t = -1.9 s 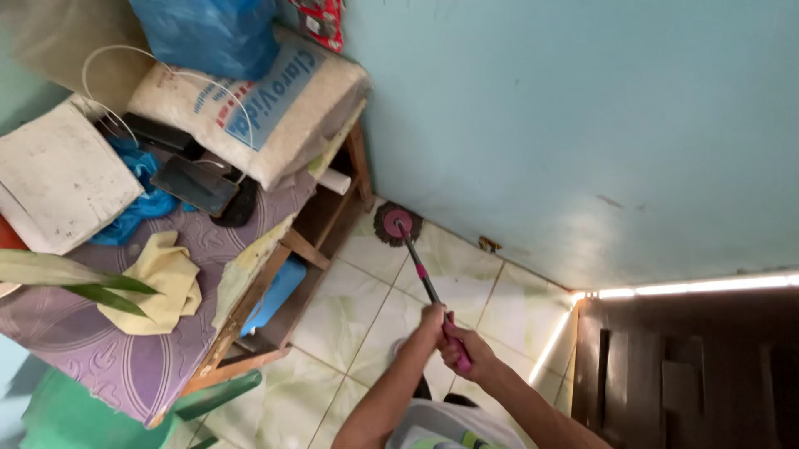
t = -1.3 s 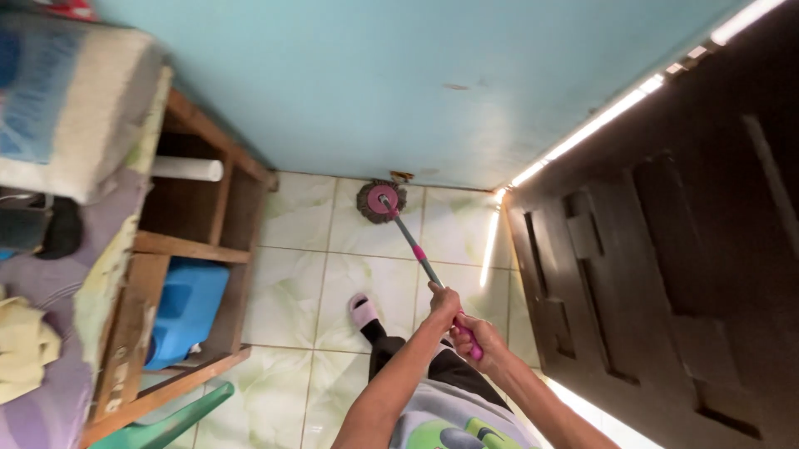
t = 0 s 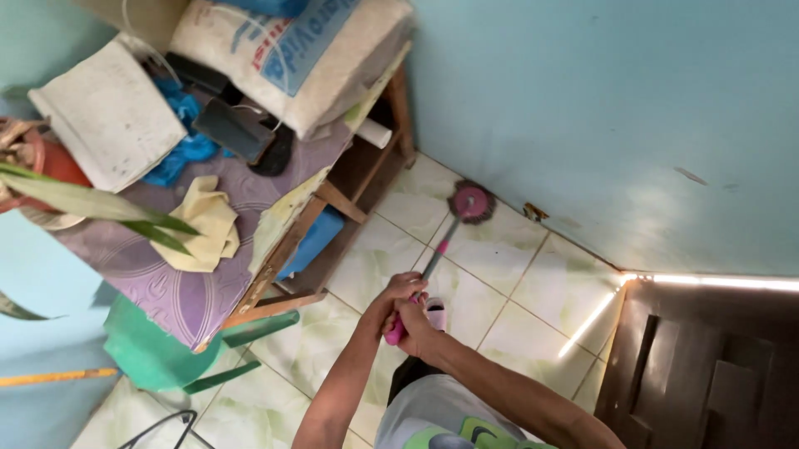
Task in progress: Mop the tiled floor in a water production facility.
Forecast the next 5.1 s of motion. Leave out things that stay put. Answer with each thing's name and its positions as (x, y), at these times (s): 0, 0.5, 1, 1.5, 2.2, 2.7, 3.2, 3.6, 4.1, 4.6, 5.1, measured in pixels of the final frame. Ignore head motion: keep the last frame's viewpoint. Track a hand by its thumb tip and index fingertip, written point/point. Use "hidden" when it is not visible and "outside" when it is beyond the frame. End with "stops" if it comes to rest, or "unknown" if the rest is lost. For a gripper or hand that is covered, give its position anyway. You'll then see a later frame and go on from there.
pink spin mop: (442, 247) (434, 236) (473, 328) (470, 304) (469, 308) (428, 317) (463, 349) (424, 333) (445, 337) (464, 327) (442, 300)
left hand: (427, 281)/(426, 282) (443, 275)/(433, 270) (509, 354)/(514, 359) (504, 331)/(506, 334) (518, 329)/(528, 335) (470, 328)/(478, 333) (518, 357)/(521, 360) (471, 343)/(479, 347) (495, 353)/(499, 356) (512, 353)/(515, 354) (485, 322)/(489, 327)
right hand: (393, 304)/(394, 308) (433, 311)/(436, 315) (538, 403)/(531, 402) (528, 365)/(523, 368) (543, 367)/(535, 370) (491, 370)/(492, 374) (548, 402)/(542, 402) (497, 383)/(492, 387) (520, 395)/(510, 393) (537, 390)/(529, 390) (506, 356)/(499, 359)

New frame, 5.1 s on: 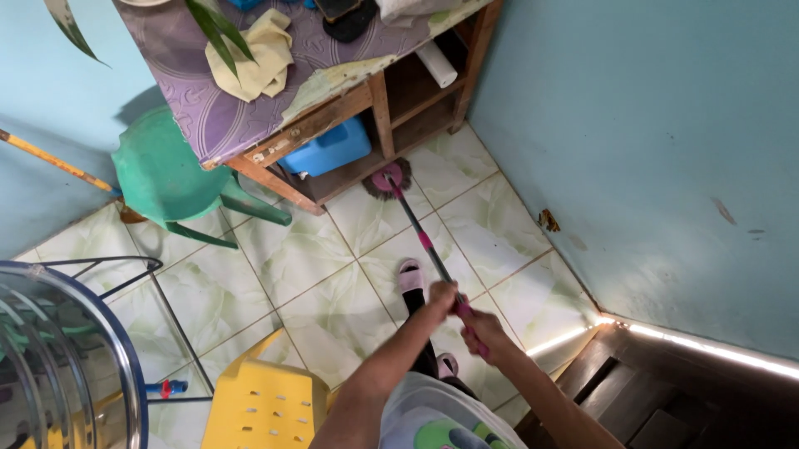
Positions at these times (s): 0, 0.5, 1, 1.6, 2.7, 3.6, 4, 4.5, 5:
pink spin mop: (424, 239) (445, 221) (464, 254) (493, 265) (515, 368) (576, 354) (522, 329) (652, 427) (550, 387)
left hand: (457, 281)/(458, 288) (465, 265)/(465, 270) (483, 304)/(482, 310) (507, 320)/(506, 322) (484, 404)/(478, 406) (512, 321)/(517, 318) (444, 303)/(468, 296) (612, 410)/(613, 403) (543, 338)/(547, 341)
right hand: (464, 311)/(456, 312) (467, 292)/(462, 293) (488, 336)/(481, 336) (512, 355)/(503, 347) (466, 438)/(459, 424) (517, 311)/(501, 310) (469, 296)/(460, 288) (580, 375)/(576, 373) (506, 319)/(506, 314)

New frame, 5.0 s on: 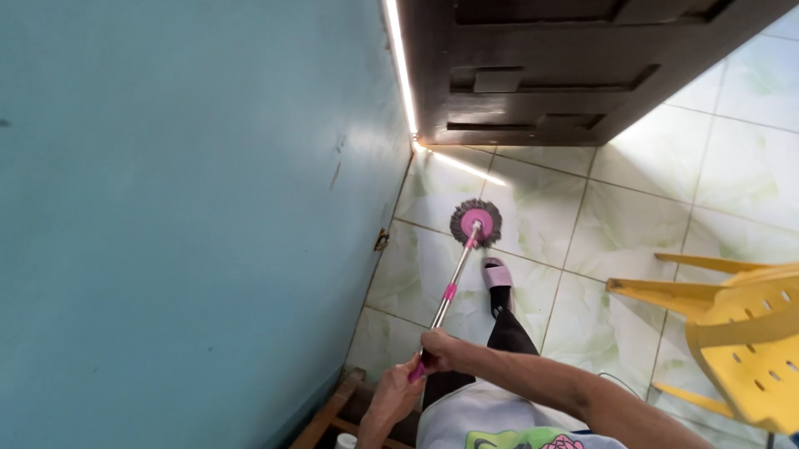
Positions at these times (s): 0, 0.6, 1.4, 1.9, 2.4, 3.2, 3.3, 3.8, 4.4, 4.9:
pink spin mop: (449, 292) (518, 278) (516, 318) (528, 309) (691, 260) (751, 237) (778, 220) outside (639, 317) (702, 283)
left hand: (420, 372)/(418, 351) (494, 346)/(497, 338) (459, 371)/(466, 352) (489, 346)/(493, 331) (654, 287)/(642, 269) (689, 274)/(677, 270) (717, 251)/(705, 249) (750, 242)/(734, 238) (559, 357)/(550, 363) (620, 302)/(602, 308)
right hand: (421, 343)/(416, 343) (471, 311)/(473, 313) (463, 339)/(454, 343) (464, 325)/(461, 327) (625, 285)/(610, 285) (727, 280)/(722, 273) (749, 255)/(746, 248) (782, 271)/(778, 266) (587, 360)/(583, 354) (665, 300)/(665, 297)

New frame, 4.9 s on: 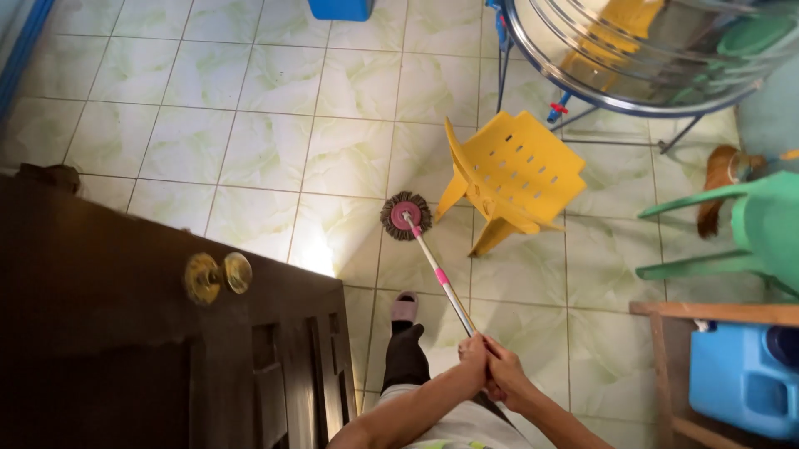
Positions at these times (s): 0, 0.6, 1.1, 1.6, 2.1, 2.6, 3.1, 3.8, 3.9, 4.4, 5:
pink spin mop: (441, 276) (410, 167) (493, 337) (587, 443) (610, 329) (595, 333) (651, 294) (714, 178) (720, 172) (696, 274) (728, 201)
left hand: (478, 332)/(489, 343) (434, 215)/(435, 216) (543, 424)/(539, 428) outside (579, 391)/(576, 395) (579, 421)/(573, 427) (637, 363)/(635, 378) (690, 231)/(690, 239) (697, 221)/(693, 233) (678, 346)/(671, 353) (693, 258)/(690, 265)
right hand: (483, 347)/(476, 334) (436, 210)/(432, 207) (555, 446)/(543, 434) outside (591, 399)/(589, 389) (595, 421)/(591, 408) (656, 373)/(653, 361) (716, 226)/(713, 220) (721, 222)/(717, 216) (709, 349)/(698, 341) (734, 250)/(726, 243)

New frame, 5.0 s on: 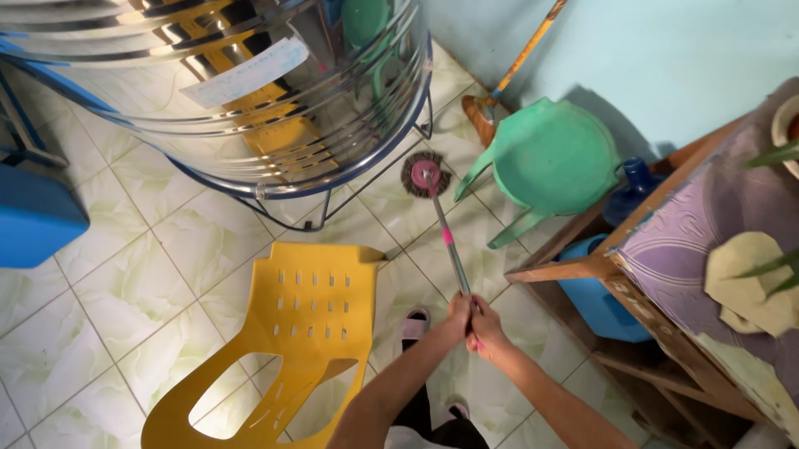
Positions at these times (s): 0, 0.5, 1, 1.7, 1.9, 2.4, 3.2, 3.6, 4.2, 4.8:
pink spin mop: (447, 237) (423, 217) (422, 248) (472, 223) (499, 261) (511, 245) (425, 143) (413, 109) (411, 157) (407, 167)
left hand: (467, 294)/(472, 297) (452, 279)/(458, 283) (475, 300)/(452, 291) (504, 269)/(503, 264) (545, 286)/(543, 286) (567, 288)/(554, 282) (436, 200)/(432, 195) (424, 164)/(421, 161) (436, 216)/(432, 214) (441, 222)/(434, 220)
right hand: (473, 302)/(466, 294) (452, 290)/(449, 275) (486, 313)/(478, 301) (514, 288)/(518, 278) (572, 318)/(567, 306) (606, 340)/(595, 319) (444, 189)/(441, 186) (430, 155)/(431, 150) (445, 210)/(440, 204) (446, 225)/(443, 216)

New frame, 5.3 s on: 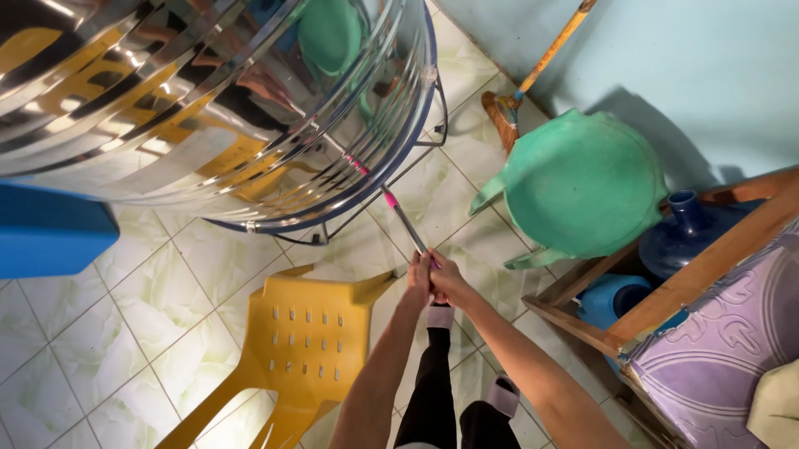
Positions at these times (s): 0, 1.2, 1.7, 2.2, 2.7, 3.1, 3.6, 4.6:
pink spin mop: (391, 201) (402, 263) (361, 223) (386, 273) (471, 321) (523, 356) (406, 341) (482, 311)
left hand: (424, 250)/(420, 245) (461, 292)/(459, 287) (402, 260)/(408, 258) (451, 301)/(457, 307) (563, 394)/(547, 377) (581, 399)/(588, 407) (461, 362)/(475, 369) (507, 364)/(521, 379)
right hand: (427, 267)/(425, 249) (463, 314)/(454, 306) (399, 280)/(392, 274) (452, 341)/(443, 321) (571, 448)/(567, 401) outside (475, 418)/(465, 394) (505, 410)/(507, 390)

